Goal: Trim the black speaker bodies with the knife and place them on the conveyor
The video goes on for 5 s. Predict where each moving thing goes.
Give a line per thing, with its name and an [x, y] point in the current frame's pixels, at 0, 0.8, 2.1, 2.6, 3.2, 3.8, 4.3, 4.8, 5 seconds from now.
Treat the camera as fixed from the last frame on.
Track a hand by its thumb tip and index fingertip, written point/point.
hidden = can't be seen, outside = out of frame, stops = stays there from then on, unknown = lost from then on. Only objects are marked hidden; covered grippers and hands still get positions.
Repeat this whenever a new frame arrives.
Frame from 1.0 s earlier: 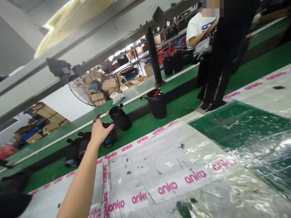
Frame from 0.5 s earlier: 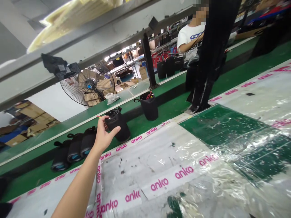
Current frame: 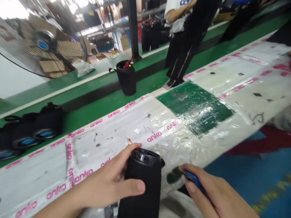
blue utility knife: [195, 181] [170, 177] hidden [196, 191] [177, 194] [169, 187] [167, 184] [168, 178] [170, 177]
black speaker body: [142, 185] [146, 182] [144, 186] [159, 195] [144, 199] [145, 193] stops
left hand: [144, 187]/[142, 148] [143, 181]/[149, 146] [152, 181]/[145, 153] [145, 178]/[135, 136] [152, 204]/[142, 169] [154, 206]/[143, 169] [154, 208]/[142, 170] [154, 206]/[144, 173] [158, 198]/[143, 173]
right hand: [190, 182]/[180, 167] [184, 181]/[167, 165] unknown

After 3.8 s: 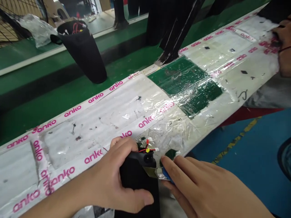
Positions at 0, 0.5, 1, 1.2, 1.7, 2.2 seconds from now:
blue utility knife: [165, 174] [164, 174] [163, 164] [165, 164] [170, 168] [166, 166]
black speaker body: [139, 185] [139, 183] [141, 182] [142, 185] [142, 191] [139, 188]
left hand: [150, 199]/[135, 162] [150, 203]/[134, 163] [151, 203]/[137, 167] [155, 193]/[136, 166] [154, 194]/[136, 166] [151, 196]/[135, 165]
right hand: [164, 175]/[156, 157] [169, 179]/[158, 162] [170, 162]/[163, 165] [171, 168]/[172, 178] [174, 168]/[169, 169] [169, 166]/[165, 168]

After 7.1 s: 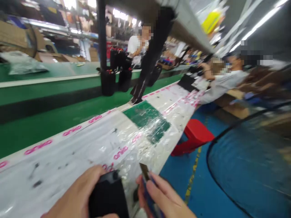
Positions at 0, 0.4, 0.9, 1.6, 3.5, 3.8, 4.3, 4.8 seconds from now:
blue utility knife: [151, 193] [132, 196] [131, 197] [131, 201] [157, 184] [160, 185] [160, 185] [161, 182]
black speaker body: [88, 208] outside [107, 217] [107, 215] [103, 202] outside outside outside
right hand: [146, 180]/[134, 181] [135, 197]/[126, 186] [137, 195]/[128, 187] [148, 206]/[126, 188] [149, 165]/[144, 165] [156, 167]/[150, 171] [160, 167]/[153, 173] [160, 162]/[155, 173]

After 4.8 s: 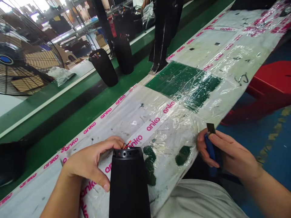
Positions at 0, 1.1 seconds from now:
blue utility knife: [212, 148] [166, 179]
black speaker body: [129, 183] [129, 196]
left hand: [109, 199]/[123, 157] [142, 217]/[136, 162]
right hand: [208, 128]/[200, 140] [170, 178]/[159, 169]

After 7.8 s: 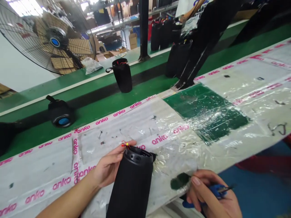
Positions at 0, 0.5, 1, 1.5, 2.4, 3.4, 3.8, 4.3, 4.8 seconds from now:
blue utility knife: [211, 194] [198, 195] [170, 177] [169, 177] [167, 179] [183, 187] [189, 186] [165, 183] [163, 183]
black speaker body: [132, 183] [138, 191] [140, 178] [141, 173] [142, 173] [152, 189] [154, 190] [135, 185] [135, 181]
left hand: [124, 155]/[134, 143] [148, 199]/[143, 148] [148, 179]/[153, 151] [145, 179]/[153, 152] [144, 181]/[154, 152] [144, 174]/[140, 137] [160, 195]/[143, 161] [143, 197]/[136, 165] [141, 197]/[133, 166]
right hand: [194, 176]/[194, 178] [193, 187]/[187, 176] [177, 179]/[165, 166] [177, 178]/[165, 168] [183, 185]/[166, 174] [159, 196]/[166, 179] [176, 189]/[176, 176] [165, 185]/[160, 176] [178, 186]/[160, 177]

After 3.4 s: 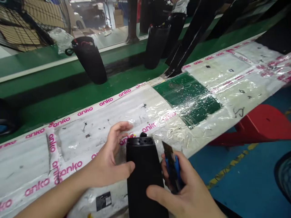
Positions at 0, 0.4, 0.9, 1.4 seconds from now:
blue utility knife: [173, 170] [178, 167] [156, 169] [153, 168]
black speaker body: [145, 177] [147, 178] [126, 177] [127, 172]
left hand: [136, 164]/[130, 126] [153, 182]/[135, 151] [135, 186]/[127, 156] [133, 187]/[124, 158]
right hand: [151, 182]/[157, 164] [168, 173]/[165, 160] [156, 171]/[150, 162] [167, 168]/[151, 163]

